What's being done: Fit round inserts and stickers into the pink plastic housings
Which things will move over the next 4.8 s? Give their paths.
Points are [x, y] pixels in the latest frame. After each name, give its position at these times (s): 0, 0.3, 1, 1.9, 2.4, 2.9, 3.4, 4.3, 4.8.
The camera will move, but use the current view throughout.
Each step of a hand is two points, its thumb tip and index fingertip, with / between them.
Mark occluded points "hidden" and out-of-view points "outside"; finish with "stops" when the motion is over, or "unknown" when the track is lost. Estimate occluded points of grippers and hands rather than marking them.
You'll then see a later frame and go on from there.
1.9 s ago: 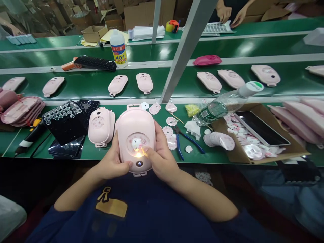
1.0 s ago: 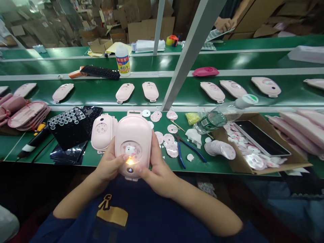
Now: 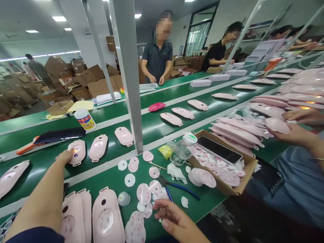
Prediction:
pink housing with lit cat figure: [77, 153] [83, 156] stops
pink plastic housing: [98, 147] [100, 147] [35, 184] outside outside outside [124, 241] [120, 240] [113, 241]
round patterned insert: [144, 194] [144, 194] [142, 193] [151, 206] outside outside [131, 237] [126, 232] [119, 239]
left hand: [79, 140]/[78, 139] [96, 141]/[93, 141] [40, 210]/[41, 190] outside/[105, 220] outside/[111, 229] outside/[113, 232] outside/[114, 223] outside/[106, 226] outside/[91, 230]
right hand: [163, 221]/[152, 204] [155, 218]/[146, 205] [150, 207]/[142, 203] [152, 221]/[142, 218] outside outside outside outside outside

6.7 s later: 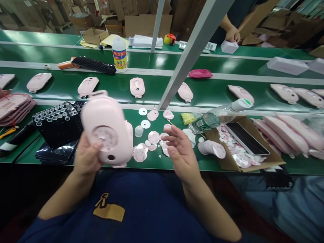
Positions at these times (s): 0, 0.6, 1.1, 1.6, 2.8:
pink plastic housing: [104, 130] [114, 136] [127, 135] [130, 141] [131, 147]
round patterned insert: [105, 138] [116, 141] hidden hidden hidden
small clear glue bottle: [139, 131] [147, 131] [142, 158] [146, 167] [155, 180]
left hand: [103, 140]/[100, 129] [113, 144]/[109, 130] [121, 156]/[117, 130] [122, 163]/[118, 137] [124, 169]/[120, 142]
right hand: [164, 148]/[168, 128] [144, 137]/[147, 128] [153, 165]/[145, 148] [157, 174]/[150, 155] [162, 184]/[156, 166]

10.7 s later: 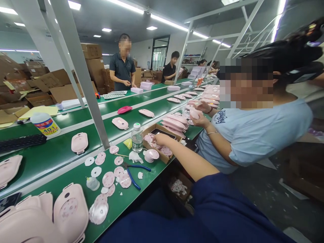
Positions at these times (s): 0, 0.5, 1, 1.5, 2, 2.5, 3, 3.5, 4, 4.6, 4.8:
pink plastic housing: hidden hidden [79, 215] [86, 212] [85, 210] [87, 209] [85, 207] [84, 208] [85, 209] [82, 208] [83, 207]
round patterned insert: hidden hidden [80, 223] [85, 215] [85, 213] [88, 212] [88, 211] [86, 211] [87, 212] [85, 215] [86, 216]
small white cat figure: hidden [161, 139] [112, 209] [80, 219] [81, 219] [82, 221] [83, 216] [81, 215] [82, 215] [85, 217] [86, 218]
right hand: [152, 143]/[153, 141] [156, 141]/[155, 141] [110, 218]/[110, 213] [90, 222]/[79, 223] [89, 218]/[78, 218] [91, 214]/[80, 217] [93, 217]/[76, 219] [90, 216]/[77, 219] [90, 216]/[82, 218] [88, 214]/[93, 178] [89, 215]/[95, 179]

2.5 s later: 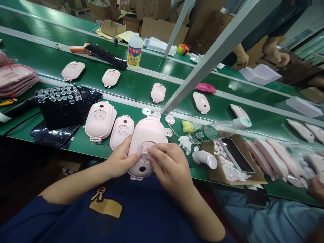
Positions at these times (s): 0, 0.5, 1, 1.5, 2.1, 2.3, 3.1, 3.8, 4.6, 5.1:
pink plastic housing: [146, 146] [146, 144] [145, 144] [145, 145] [147, 144] [147, 144] [149, 144] [151, 142] stops
left hand: [142, 152]/[142, 133] [143, 151]/[142, 131] [141, 151]/[141, 131] [143, 151]/[143, 134] [139, 155]/[139, 131] [139, 158]/[139, 132] [141, 156]/[142, 136] [143, 154]/[144, 137] stops
right hand: [152, 155]/[147, 150] [155, 160]/[150, 152] [149, 156]/[144, 149] [149, 155]/[145, 152] [152, 154]/[161, 129] [152, 155]/[162, 130] [153, 158]/[166, 134] stops

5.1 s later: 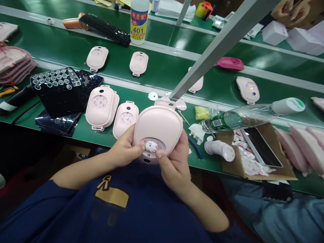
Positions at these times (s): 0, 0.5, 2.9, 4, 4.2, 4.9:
pink plastic housing: [158, 131] [156, 138] hidden [138, 121] [144, 131] [147, 138]
round patterned insert: [152, 145] [160, 146] hidden [145, 136] [147, 133] [155, 141]
small white cat figure: [151, 146] [160, 147] hidden [145, 136] [146, 133] [154, 141]
left hand: [148, 144]/[149, 125] [146, 157]/[160, 129] unknown
right hand: [158, 150]/[176, 124] [163, 148]/[165, 118] unknown

